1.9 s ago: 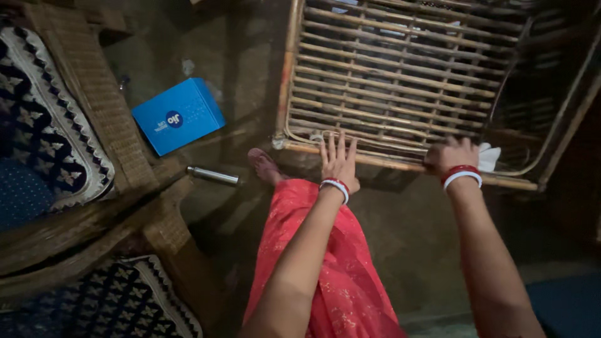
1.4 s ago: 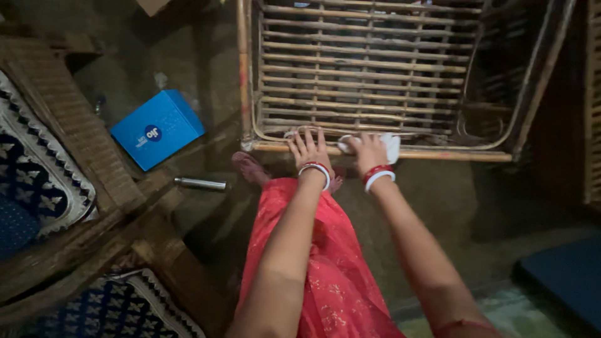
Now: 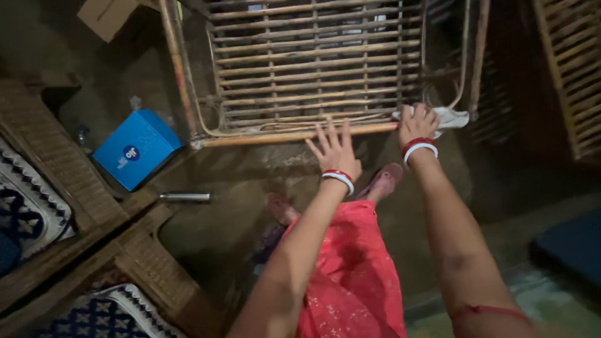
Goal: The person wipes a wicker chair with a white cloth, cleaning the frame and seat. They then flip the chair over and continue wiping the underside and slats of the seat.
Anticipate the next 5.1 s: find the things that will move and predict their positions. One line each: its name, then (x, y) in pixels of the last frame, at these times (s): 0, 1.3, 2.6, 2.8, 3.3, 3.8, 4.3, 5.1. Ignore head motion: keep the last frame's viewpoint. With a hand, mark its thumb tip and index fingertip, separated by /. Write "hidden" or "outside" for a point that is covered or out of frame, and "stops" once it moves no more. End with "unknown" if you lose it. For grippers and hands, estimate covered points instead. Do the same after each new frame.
white cloth: (443, 118) (459, 73) (412, 123) (348, 105) (340, 72) (330, 5) (262, 11) outside
left hand: (358, 163)/(343, 118) (422, 137)/(391, 116) (392, 117)/(383, 102) (361, 114)/(342, 92) (357, 90)/(328, 63) (357, 8)/outside (254, 9)/outside outside
right hand: (407, 119)/(407, 108) (460, 101)/(450, 96) (421, 120)/(422, 106) (364, 122)/(358, 102) (340, 90)/(343, 61) (332, 22)/outside (264, 20)/outside outside

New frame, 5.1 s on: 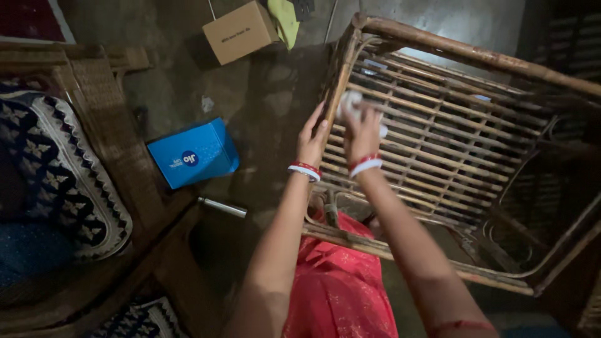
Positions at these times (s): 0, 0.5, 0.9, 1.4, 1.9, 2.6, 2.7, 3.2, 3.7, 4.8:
white cloth: (355, 108) (385, 74) (429, 75) (403, 63) (517, 115) outside outside outside (590, 139) outside
left hand: (326, 122)/(323, 104) (359, 96)/(348, 54) (368, 104)/(367, 32) (368, 108)/(369, 37) (378, 102)/(388, 41) (547, 144)/outside (546, 147)/(599, 93) (546, 137)/(599, 87) (554, 124)/(595, 85) (545, 131)/outside
right hand: (352, 128)/(342, 105) (380, 101)/(377, 74) (419, 85)/(415, 58) (401, 84)/(397, 59) (505, 117)/(510, 97) outside outside (597, 182)/outside (563, 159)/(595, 138) outside

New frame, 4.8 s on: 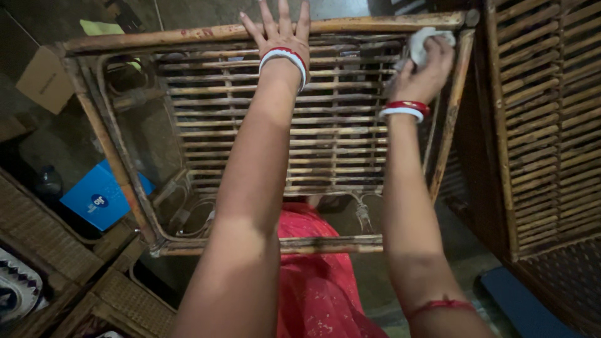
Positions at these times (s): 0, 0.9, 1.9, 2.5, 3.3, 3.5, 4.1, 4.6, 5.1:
white cloth: (427, 45) (349, 48) (426, 139) (468, 96) (436, 203) (428, 228) (372, 260) (418, 252) (363, 259)
right hand: (411, 61)/(423, 38) (350, 74)/(339, 49) (414, 164)/(427, 134) (457, 119)/(447, 92) (424, 219)/(420, 199) (420, 241)/(415, 223) (343, 266)/(339, 256) (398, 266)/(394, 252) (336, 265)/(332, 253)

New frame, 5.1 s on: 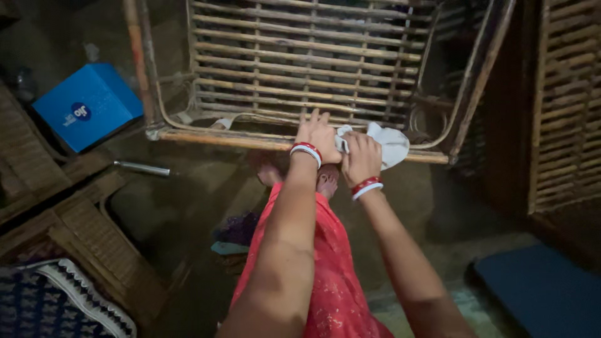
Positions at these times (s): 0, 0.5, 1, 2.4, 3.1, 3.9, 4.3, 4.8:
white cloth: (380, 145) (437, 140) (383, 116) (331, 97) (285, 76) outside outside outside
left hand: (341, 155)/(327, 133) (343, 159)/(313, 128) (279, 116)/(249, 94) (261, 113)/(241, 82) (260, 82)/(247, 71) (239, 52)/(239, 31) (231, 41)/(233, 15) (220, 43)/(232, 9)
right hand: (348, 154)/(347, 137) (409, 145)/(412, 137) (348, 119)/(355, 104) (298, 99)/(306, 94) (285, 66)/(288, 64) outside outside outside

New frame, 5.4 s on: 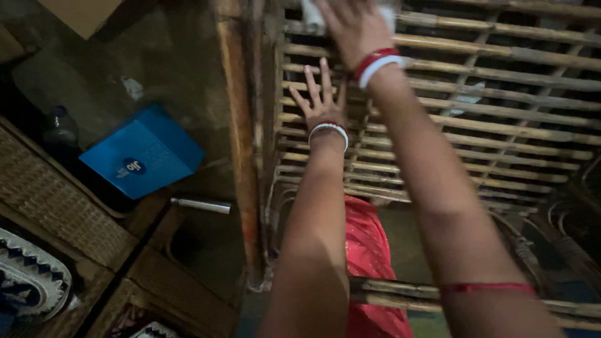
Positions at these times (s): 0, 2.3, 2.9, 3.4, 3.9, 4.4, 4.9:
white cloth: (347, 13) hidden (590, 49) outside outside (510, 8) outside
left hand: (334, 107)/(344, 76) (428, 70)/(477, 22) (433, 72)/(477, 22) (430, 74)/(474, 24) (443, 67)/(487, 24) (369, 119)/(351, 36) (337, 91)/(326, 65)

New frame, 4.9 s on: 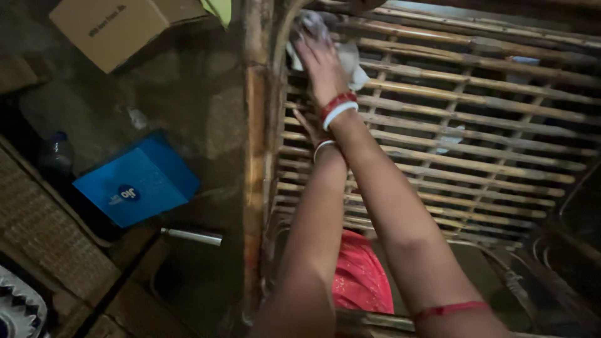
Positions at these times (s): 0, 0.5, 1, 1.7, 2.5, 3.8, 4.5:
white cloth: (324, 52) (416, 50) (483, 64) (354, 40) (546, 77) (438, 51) outside
left hand: (343, 132)/(334, 108) (341, 132)/(353, 76) (360, 144)/(354, 88) (352, 145)/(349, 105) (388, 134)/(429, 92) (424, 140)/(417, 105) (415, 136)/(446, 94)
right hand: (315, 62)/(303, 37) (411, 68)/(393, 34) (461, 67)/(481, 35) (330, 61)/(311, 32) (527, 88)/(518, 67) (410, 76)/(405, 41) outside

